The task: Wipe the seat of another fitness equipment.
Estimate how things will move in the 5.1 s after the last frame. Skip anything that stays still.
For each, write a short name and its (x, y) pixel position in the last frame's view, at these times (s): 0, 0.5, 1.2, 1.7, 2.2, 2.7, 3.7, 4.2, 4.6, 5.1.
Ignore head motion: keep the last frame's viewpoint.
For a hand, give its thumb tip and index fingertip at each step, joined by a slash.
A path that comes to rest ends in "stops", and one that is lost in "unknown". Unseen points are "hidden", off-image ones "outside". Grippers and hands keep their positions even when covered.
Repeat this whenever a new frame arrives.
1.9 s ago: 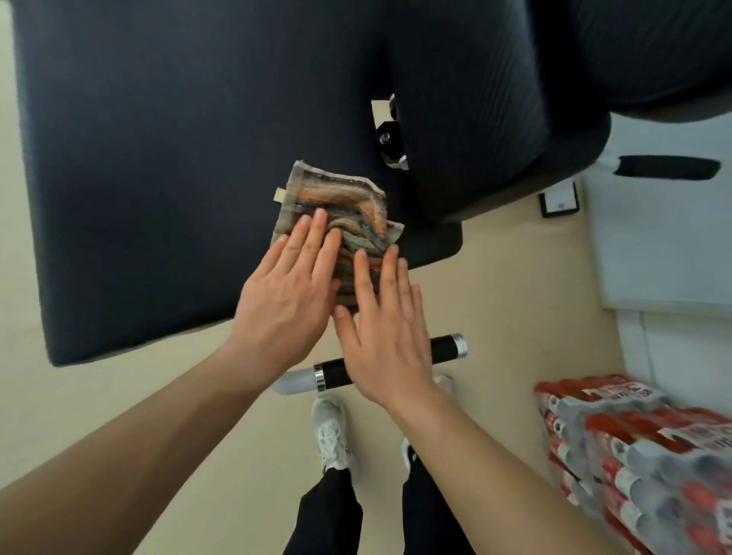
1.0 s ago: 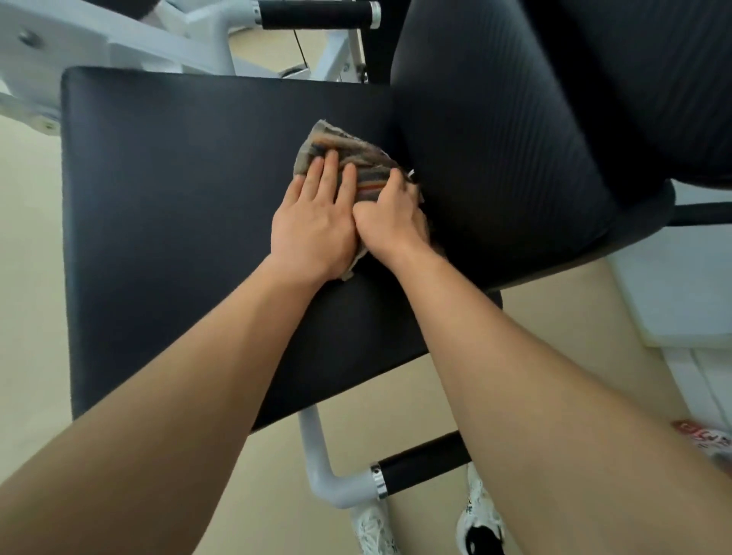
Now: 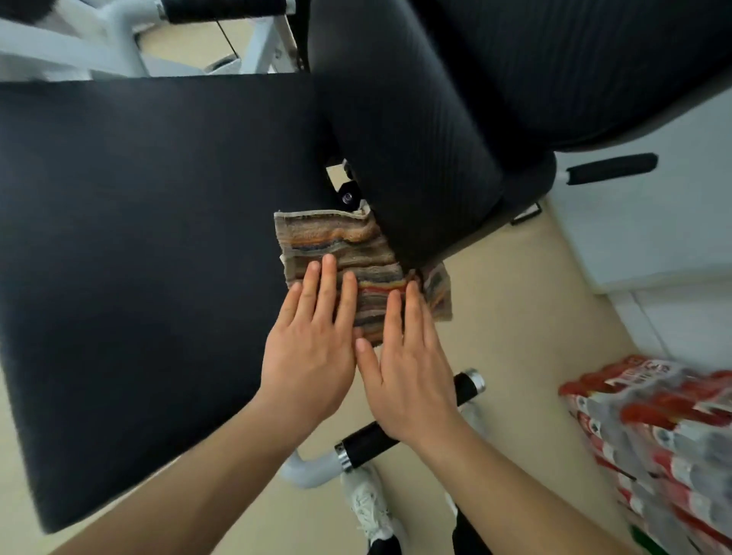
striped cloth rag: (364, 272) (413, 272) (415, 273) (411, 281) (357, 303) (268, 352) (130, 456) (108, 471) (72, 481) (85, 490)
left hand: (361, 326)/(346, 269) (418, 301)/(401, 255) (413, 305)/(415, 259) (403, 317)/(406, 266) (335, 356)/(337, 297) (241, 367)/(241, 330) (79, 514)/(133, 445) (42, 513)/(69, 467) (14, 499)/(22, 423) (65, 498)/(107, 449)
right hand: (362, 336)/(399, 290) (439, 241)/(420, 248) (441, 254)/(418, 259) (451, 278)/(430, 266) (400, 301)/(393, 290) (327, 327)/(333, 324) (144, 477)/(211, 422) (74, 491)/(148, 453) (53, 520)/(86, 452) (58, 526)/(60, 460)

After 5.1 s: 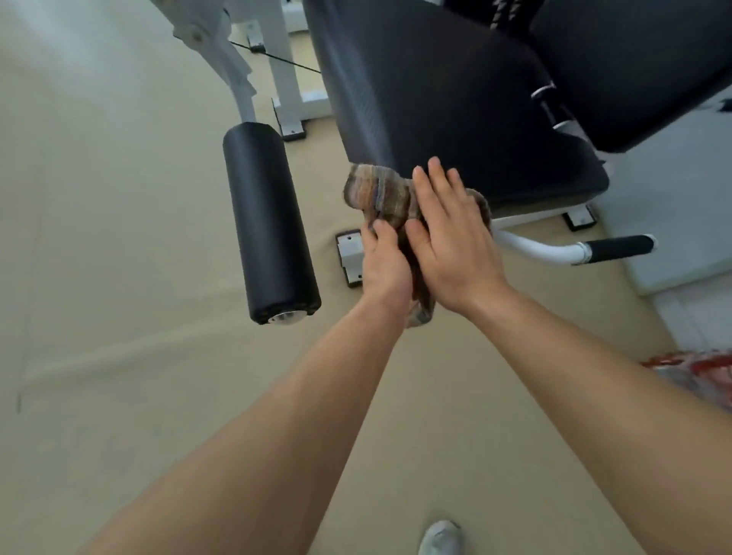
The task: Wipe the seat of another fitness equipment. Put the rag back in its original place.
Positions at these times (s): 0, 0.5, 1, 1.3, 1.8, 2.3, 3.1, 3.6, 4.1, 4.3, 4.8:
striped cloth rag: (403, 217) (397, 196) (384, 145) (360, 69) (360, 74) (389, 206) hidden hidden hidden hidden hidden
left hand: (383, 222)/(387, 216) (367, 196)/(377, 189) (329, 110)/(351, 126) (301, 32)/(325, 52) (315, 54)/(328, 74) (375, 222)/(382, 232) unknown
right hand: (413, 216)/(421, 169) (393, 216)/(401, 170) (341, 91)/(342, 46) (315, 14)/outside (327, 35)/outside (382, 215)/(383, 155) unknown

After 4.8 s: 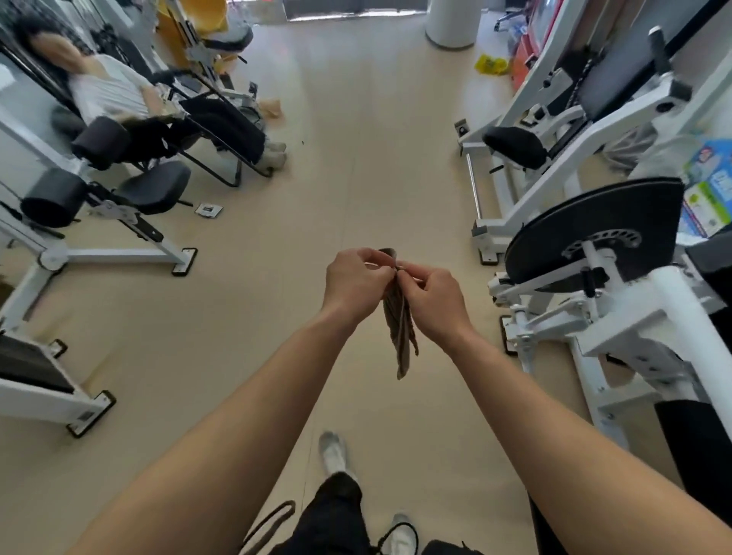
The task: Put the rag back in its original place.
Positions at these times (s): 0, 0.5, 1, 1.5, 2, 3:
striped cloth rag: (398, 315) (379, 157) (426, 72) (515, 63) (584, 52) outside
left hand: (388, 272)/(397, 266) (377, 143)/(374, 142) (446, 31)/(444, 40) (509, 50)/(516, 43) (576, 44)/(583, 44) outside
right hand: (399, 272)/(383, 265) (393, 127)/(390, 128) (442, 75)/(441, 78) (537, 59)/(539, 53) (589, 52)/(597, 52) outside

